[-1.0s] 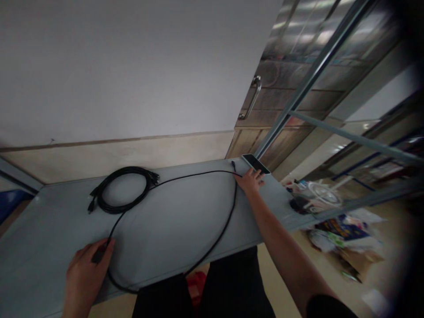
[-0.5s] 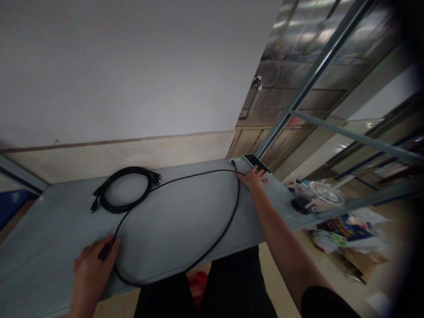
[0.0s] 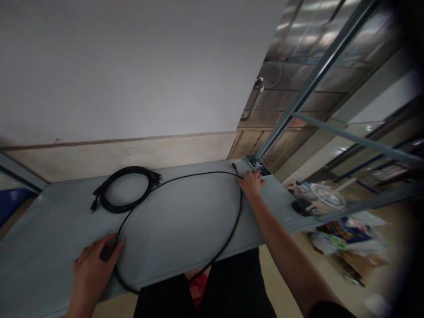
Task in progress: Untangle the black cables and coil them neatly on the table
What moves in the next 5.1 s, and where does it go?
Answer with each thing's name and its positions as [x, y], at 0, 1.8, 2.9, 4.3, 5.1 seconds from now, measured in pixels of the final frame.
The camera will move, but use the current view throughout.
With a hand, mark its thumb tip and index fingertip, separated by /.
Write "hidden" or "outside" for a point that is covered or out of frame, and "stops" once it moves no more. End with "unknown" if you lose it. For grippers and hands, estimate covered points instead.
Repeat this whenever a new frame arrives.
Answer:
single black HDMI cable: [178, 227] [178, 222] [200, 209] [198, 219] [192, 209]
left hand: [120, 243]/[115, 236] [115, 237]/[101, 221] [165, 180]/[163, 182] [169, 181]/[173, 186] [163, 177]/[168, 183]
right hand: [238, 175]/[248, 172] [227, 169]/[223, 172] [179, 224]/[170, 199] [186, 184]/[182, 188] [187, 174]/[185, 173]

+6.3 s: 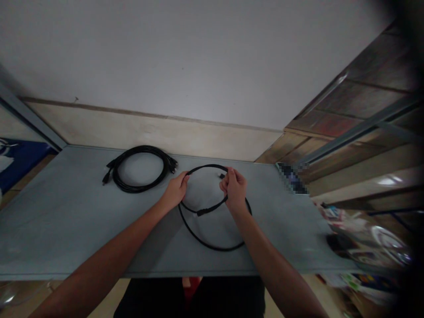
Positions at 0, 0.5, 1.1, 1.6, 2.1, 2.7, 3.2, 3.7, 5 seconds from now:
single black HDMI cable: [211, 206] [202, 206] [209, 197] [213, 193] [202, 199] [202, 201] [210, 182] [205, 179] [201, 189]
left hand: [189, 176]/[192, 175] [184, 170]/[186, 179] [191, 178]/[194, 180] [190, 177]/[192, 184] [182, 167]/[183, 178] [184, 170]/[188, 173] [195, 190]/[195, 186] [189, 175]/[187, 175] [188, 175]/[184, 168]
right hand: [231, 166]/[225, 171] [215, 172]/[212, 176] [239, 165]/[230, 166] [240, 166]/[233, 169] [218, 172]/[213, 177] [218, 170]/[216, 169] [242, 165]/[239, 171] [233, 166]/[231, 169] [221, 169]/[219, 176]

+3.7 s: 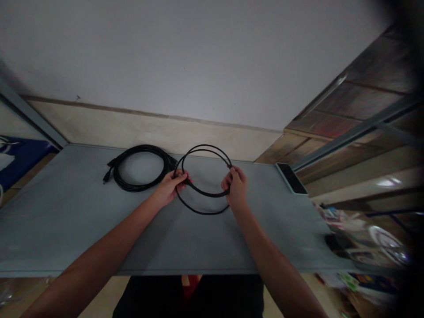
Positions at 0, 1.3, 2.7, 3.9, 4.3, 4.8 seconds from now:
single black HDMI cable: [205, 178] [200, 189] [198, 203] [197, 206] [192, 210] [200, 183]
right hand: [232, 166]/[230, 169] [221, 168]/[219, 175] [213, 174]/[213, 177] [202, 184]/[207, 163] [203, 182]/[197, 175] [218, 171]/[221, 177]

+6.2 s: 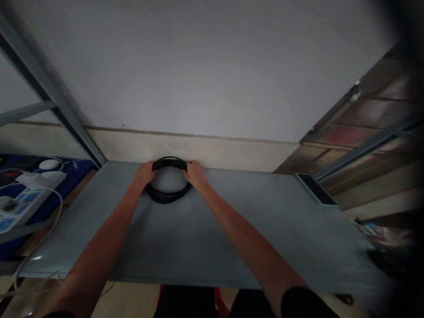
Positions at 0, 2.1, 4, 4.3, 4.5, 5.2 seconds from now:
single black HDMI cable: [168, 177] [210, 212] stops
thick coil of black cables: [168, 182] [168, 182] [168, 182] [207, 216] stops

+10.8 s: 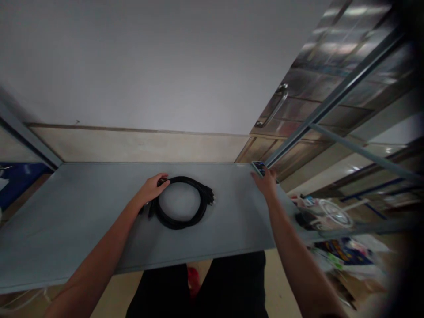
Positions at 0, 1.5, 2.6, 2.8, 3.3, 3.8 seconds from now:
single black HDMI cable: [181, 201] [185, 177] [185, 172] [186, 176] [184, 179] [187, 216]
thick coil of black cables: [181, 203] [185, 179] stops
left hand: [169, 182]/[169, 176] [175, 189]/[167, 169] [164, 174]/[164, 168] [163, 175]/[164, 168] [159, 171]/[163, 171] [171, 183]/[170, 185]
right hand: [251, 172]/[260, 167] [201, 195]/[203, 167] [202, 158]/[203, 157] [198, 166]/[200, 162] [200, 166]/[196, 163] [187, 185]/[182, 185]

